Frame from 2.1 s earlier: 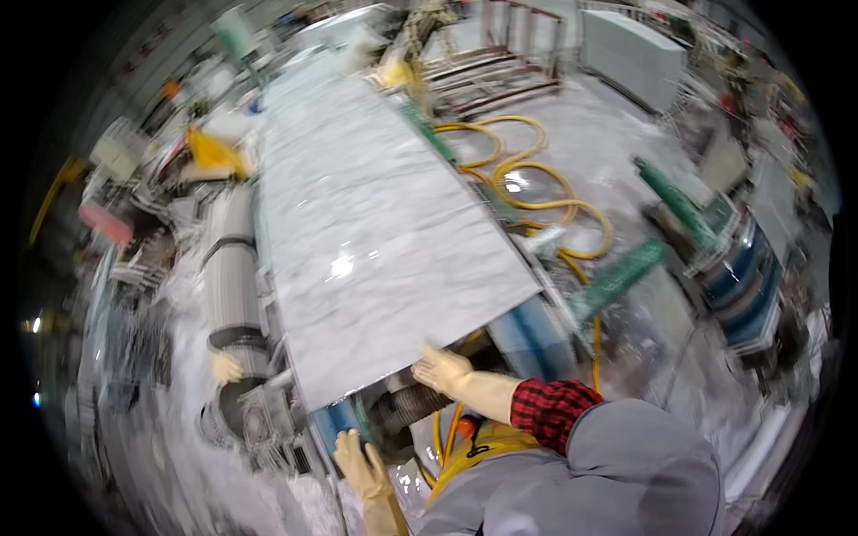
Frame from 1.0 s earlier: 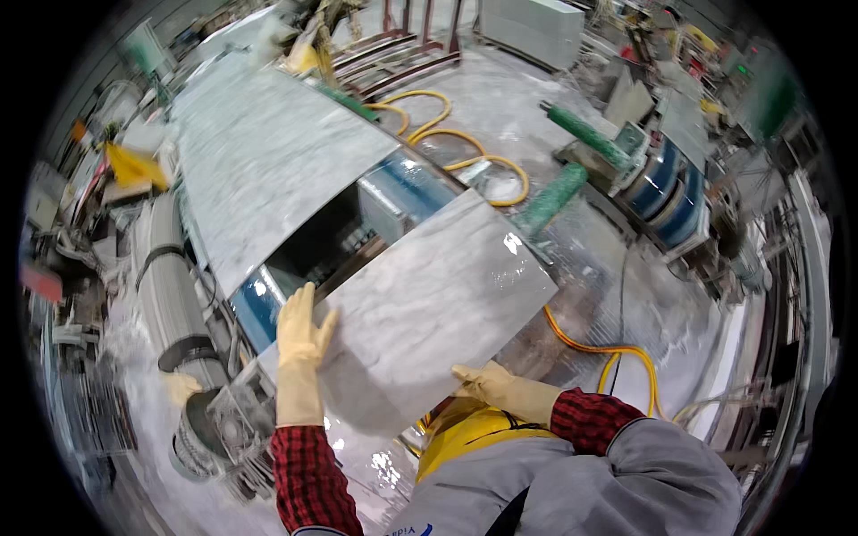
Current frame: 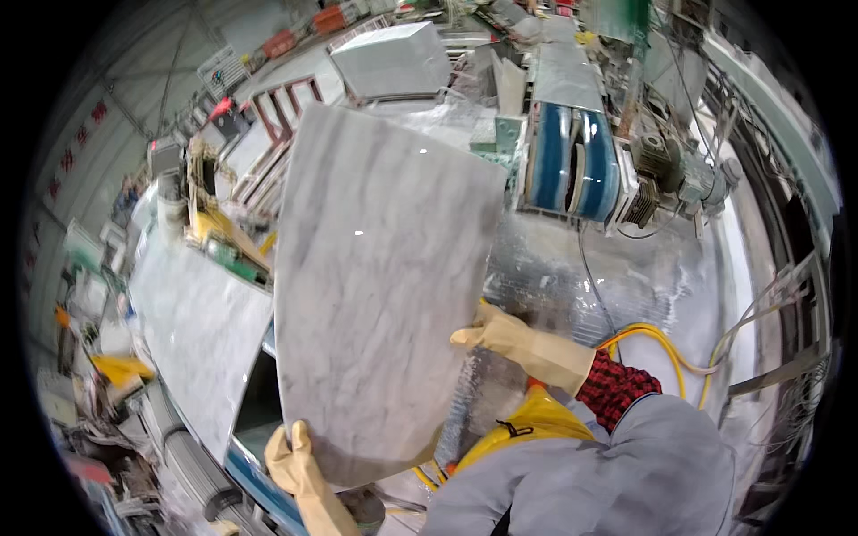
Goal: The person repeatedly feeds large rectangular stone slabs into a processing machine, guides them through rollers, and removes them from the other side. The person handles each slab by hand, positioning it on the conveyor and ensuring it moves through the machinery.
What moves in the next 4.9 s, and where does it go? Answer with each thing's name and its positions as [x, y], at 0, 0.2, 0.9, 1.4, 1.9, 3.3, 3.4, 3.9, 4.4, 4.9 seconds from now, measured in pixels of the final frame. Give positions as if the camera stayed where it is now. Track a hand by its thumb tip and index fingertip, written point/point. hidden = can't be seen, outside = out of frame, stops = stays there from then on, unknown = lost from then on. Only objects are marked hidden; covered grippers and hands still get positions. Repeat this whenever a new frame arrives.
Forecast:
white marble slab: [379, 288] [450, 184] [573, 184] [564, 161] [569, 134] [567, 114] [572, 113] [566, 89] [563, 94] [557, 108]
left hand: [300, 420]/[303, 432] [351, 320]/[355, 341] [513, 240]/[498, 252] [513, 238]/[510, 224] [511, 207]/[517, 189] [533, 176]/[525, 154] [538, 178]/[531, 156] [561, 159]/[556, 141] [565, 155]/[560, 138] [527, 176]/[518, 161]
right hand: [451, 338]/[445, 323] [502, 237]/[499, 228] [599, 216]/[601, 223] [606, 207]/[608, 209] [601, 216]/[602, 235] [602, 194]/[599, 207] [603, 195]/[601, 203] [598, 173]/[602, 162] [578, 160]/[584, 144] [582, 158]/[586, 142]

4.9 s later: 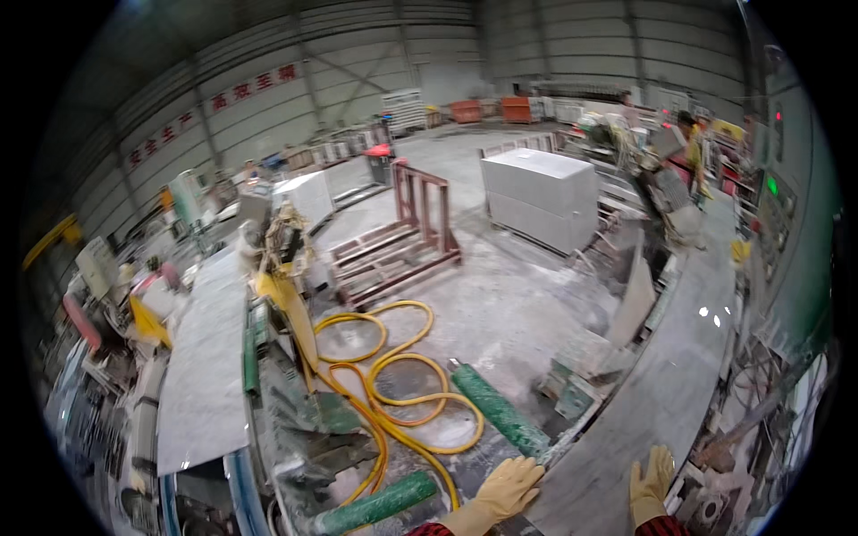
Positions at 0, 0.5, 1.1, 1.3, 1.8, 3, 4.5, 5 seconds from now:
white marble slab: [619, 449] [616, 462] [648, 403] stops
white marble slab: [204, 426] [204, 426] [204, 426] [204, 426] [204, 426] [215, 448] stops
left hand: [536, 488]/[542, 466] outside outside outside outside [186, 500]/[176, 487] stops
right hand: [636, 469]/[657, 448] [642, 451]/[657, 432] [575, 479]/[592, 466] [487, 491]/[499, 479] [291, 499]/[283, 480] [261, 482]/[257, 462] stops

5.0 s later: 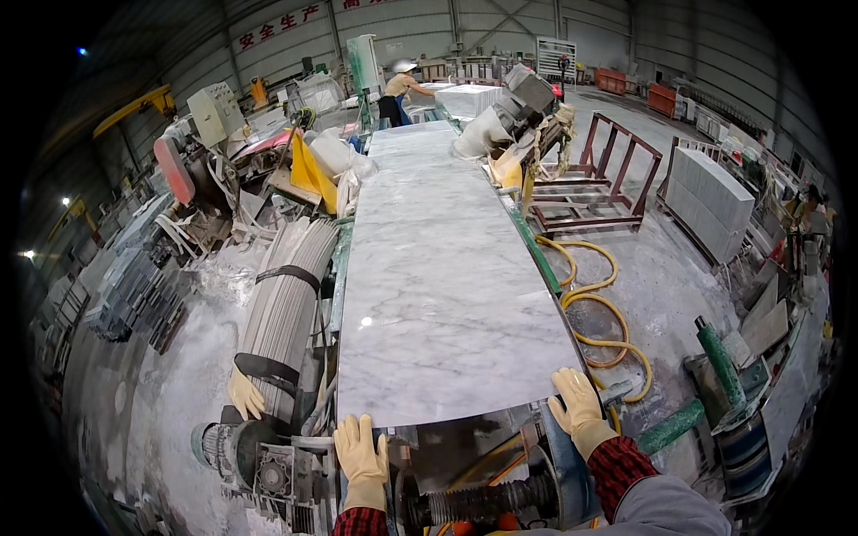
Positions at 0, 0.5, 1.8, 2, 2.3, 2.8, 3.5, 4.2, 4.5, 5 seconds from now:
white marble slab: [452, 356] [452, 358] [452, 363] [453, 366] [453, 366] [452, 368] [455, 371] stops

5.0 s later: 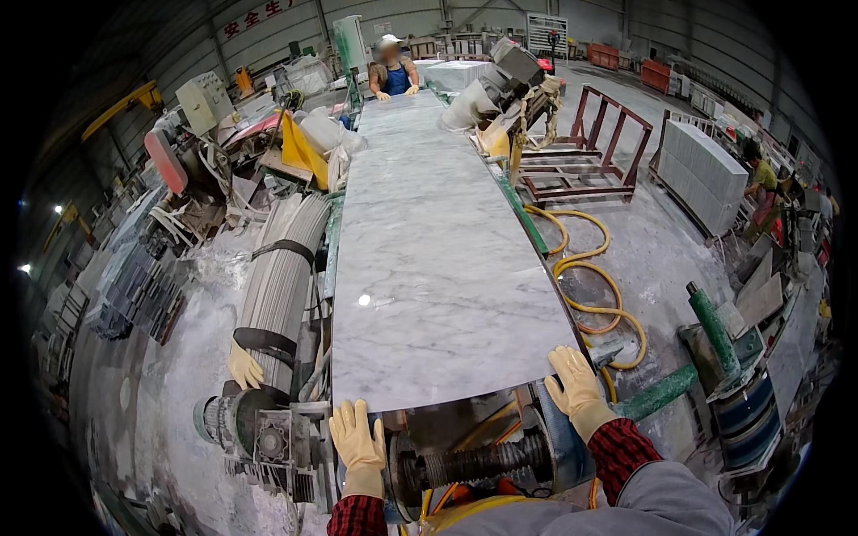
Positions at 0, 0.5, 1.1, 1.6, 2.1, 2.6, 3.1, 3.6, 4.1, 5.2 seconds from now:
white marble slab: [448, 338] [449, 340] [449, 342] [452, 344] [451, 346] [451, 348] [452, 350] [453, 351] [453, 355] [449, 359]
right hand: [550, 379]/[554, 355] [551, 381]/[555, 357] [552, 384]/[556, 359] [551, 386]/[556, 362] [552, 388]/[557, 364] [552, 390]/[557, 366] [553, 392]/[558, 367] [554, 394]/[559, 370] [555, 396]/[560, 372] [562, 399]/[566, 375]

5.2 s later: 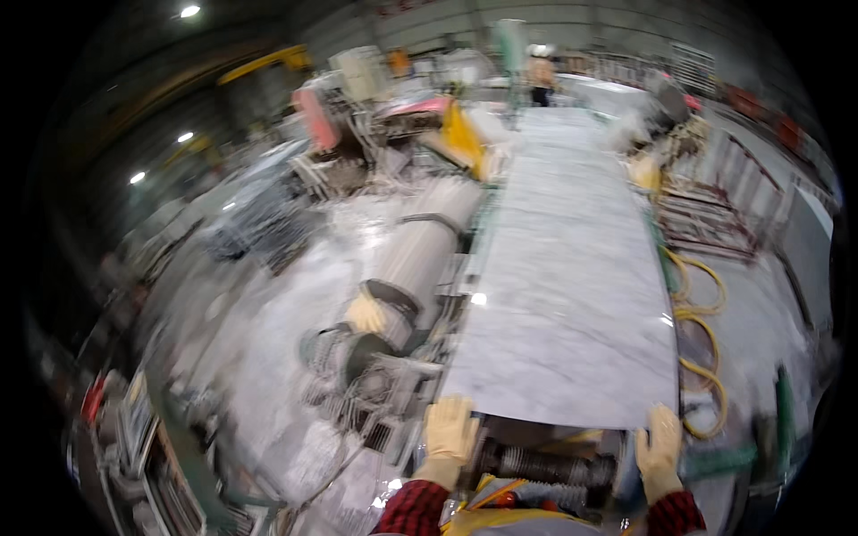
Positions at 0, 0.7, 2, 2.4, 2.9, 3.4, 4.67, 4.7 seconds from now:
white marble slab: [563, 362] [559, 368] [564, 376] [565, 378] [563, 381] [564, 384] stops
left hand: [475, 422]/[468, 401] [472, 425]/[465, 405] [462, 433]/[456, 413] [461, 436]/[456, 414] [459, 438]/[455, 418] [457, 441]/[451, 419] [455, 448]/[450, 427] [455, 448]/[450, 427]

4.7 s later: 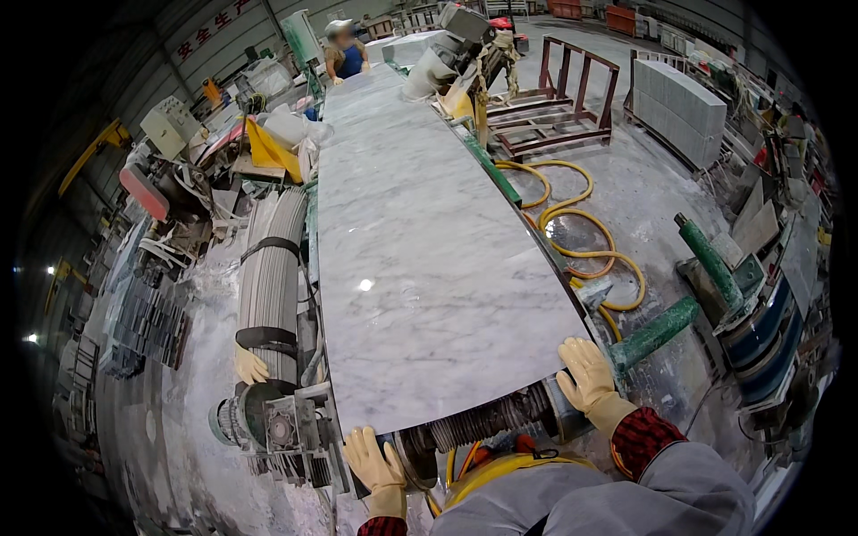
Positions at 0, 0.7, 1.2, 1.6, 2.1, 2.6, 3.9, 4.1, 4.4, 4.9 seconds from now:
white marble slab: [452, 344] [453, 348] [452, 351] [452, 353] [453, 356] [456, 355] [495, 423] [500, 419] [510, 415] [670, 321]
left hand: [387, 447]/[370, 431] [390, 450]/[371, 434] [390, 453]/[370, 437] [392, 454]/[372, 439] [394, 457]/[372, 442] [391, 457]/[370, 441] [423, 430]/[418, 393] [437, 393]/[421, 381] [418, 422]/[399, 405] [577, 339]/[554, 345]
right hand: [562, 375]/[564, 349] [564, 379]/[565, 353] [565, 381]/[567, 355] [565, 384]/[568, 357] [567, 387]/[569, 360] [569, 386]/[572, 361] [496, 478]/[493, 496] [496, 476]/[491, 486] [489, 481]/[487, 479] [667, 402]/[658, 403]

